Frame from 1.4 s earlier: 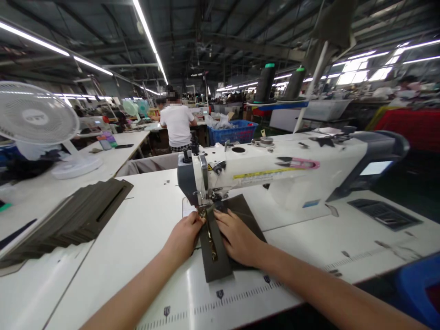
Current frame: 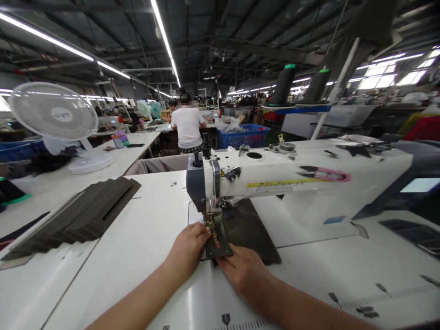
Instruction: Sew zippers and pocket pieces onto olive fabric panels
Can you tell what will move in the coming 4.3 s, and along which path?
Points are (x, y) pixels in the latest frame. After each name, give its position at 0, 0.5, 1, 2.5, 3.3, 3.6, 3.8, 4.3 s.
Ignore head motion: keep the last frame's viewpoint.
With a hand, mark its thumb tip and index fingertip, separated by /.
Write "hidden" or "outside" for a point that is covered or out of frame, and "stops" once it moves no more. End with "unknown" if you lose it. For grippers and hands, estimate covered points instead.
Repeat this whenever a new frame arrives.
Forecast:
olive fabric pocket panel with gold zipper: (235, 231) (234, 226) (230, 221) (232, 222) (233, 222) (229, 224) (231, 230) (235, 228)
left hand: (208, 240)/(215, 237) (203, 242)/(213, 237) (200, 234)/(201, 239) (211, 251)/(216, 255) (211, 252)/(214, 257) (215, 259)/(213, 262) (208, 268)/(203, 261) (204, 259)/(217, 253)
right hand: (221, 263)/(211, 259) (220, 254)/(212, 253) (216, 236)/(214, 230) (223, 220)/(221, 221) (223, 212)/(223, 216) unknown

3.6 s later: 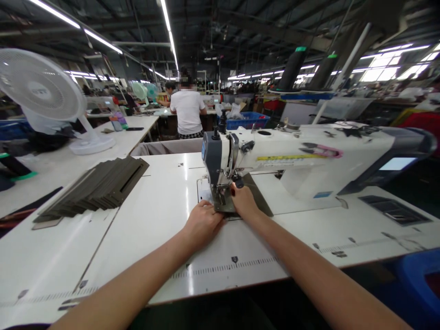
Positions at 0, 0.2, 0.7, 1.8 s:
left hand: (224, 220)/(222, 223) (220, 225)/(215, 221) (216, 219)/(225, 216) (216, 205)/(221, 204)

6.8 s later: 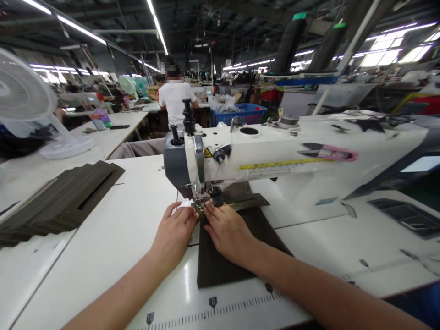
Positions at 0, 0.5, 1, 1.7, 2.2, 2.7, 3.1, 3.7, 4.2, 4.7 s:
olive fabric pocket panel with gold zipper: (234, 225) (231, 222) (232, 220) (228, 221) (208, 262) (208, 268) (207, 264) (222, 257) (230, 239) (225, 254)
left hand: (195, 220)/(199, 218) (196, 219)/(199, 217) (195, 216)/(198, 218) (189, 215)/(194, 218) (190, 247)/(199, 247) (206, 240)/(210, 231) (192, 229)/(197, 227) (202, 217)/(203, 218) (189, 237)/(195, 242) (192, 237)/(201, 233)
right hand: (206, 225)/(203, 210) (207, 223)/(202, 210) (206, 220)/(202, 209) (234, 213)/(228, 203) (210, 327)/(217, 258) (230, 252)/(238, 278) (228, 268)/(216, 268) outside/(154, 312) unknown

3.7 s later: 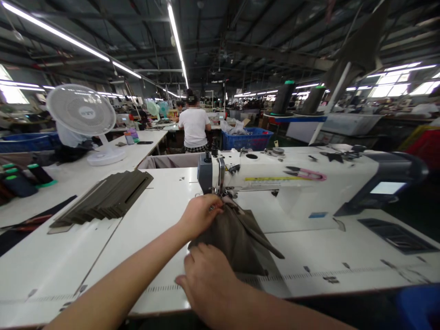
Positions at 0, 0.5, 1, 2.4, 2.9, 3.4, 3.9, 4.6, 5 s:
olive fabric pocket panel with gold zipper: (232, 237) (239, 225) (234, 243) (230, 245) (230, 246) (233, 236) (232, 233) (234, 232) (235, 230)
left hand: (219, 211)/(220, 210) (211, 222)/(214, 225) (210, 228)/(216, 226) (208, 220)/(215, 218) (213, 222)/(218, 220) (210, 224)/(217, 221) (207, 226)/(217, 222) (211, 231)/(218, 226) (211, 229)/(218, 227)

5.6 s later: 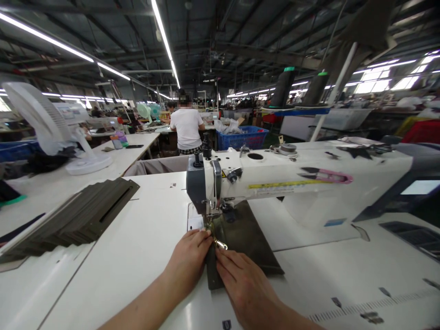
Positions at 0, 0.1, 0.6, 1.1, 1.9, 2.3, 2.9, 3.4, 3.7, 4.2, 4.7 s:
olive fabric pocket panel with gold zipper: (235, 238) (234, 236) (232, 232) (229, 235) (231, 230) (231, 231) (232, 232) (232, 222) (232, 221) (232, 220) (230, 217)
left hand: (206, 247)/(216, 241) (205, 244)/(216, 238) (201, 250)/(215, 237) (201, 251)/(215, 238) (202, 253)/(214, 238) (201, 253)/(213, 240) (204, 256)/(216, 246) (204, 243)/(214, 237) (202, 243)/(210, 238) (204, 241)/(212, 239) (204, 233)/(210, 234)
right hand: (223, 274)/(213, 263) (220, 269)/(212, 258) (221, 238)/(219, 235) (215, 226)/(219, 227) (219, 216)/(221, 218) (218, 218)/(220, 220) (220, 274)/(211, 248) (221, 250)/(211, 231) (221, 245)/(214, 237) (220, 244)/(213, 233) (220, 235)/(212, 228)

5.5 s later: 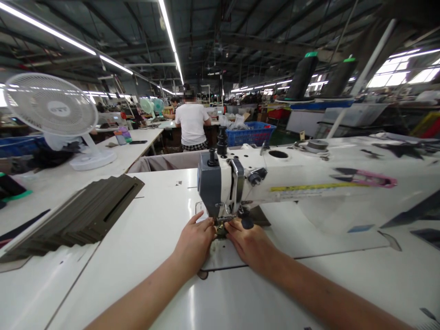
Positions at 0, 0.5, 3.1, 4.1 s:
olive fabric pocket panel with gold zipper: (239, 218) (238, 218) (259, 259) (258, 250)
left hand: (214, 232)/(217, 235) (214, 233)/(217, 235) (213, 248)/(222, 241) (218, 241)/(222, 242)
right hand: (231, 233)/(224, 230) (229, 233)/(222, 230) (254, 199)/(254, 200) (228, 240)/(224, 233)

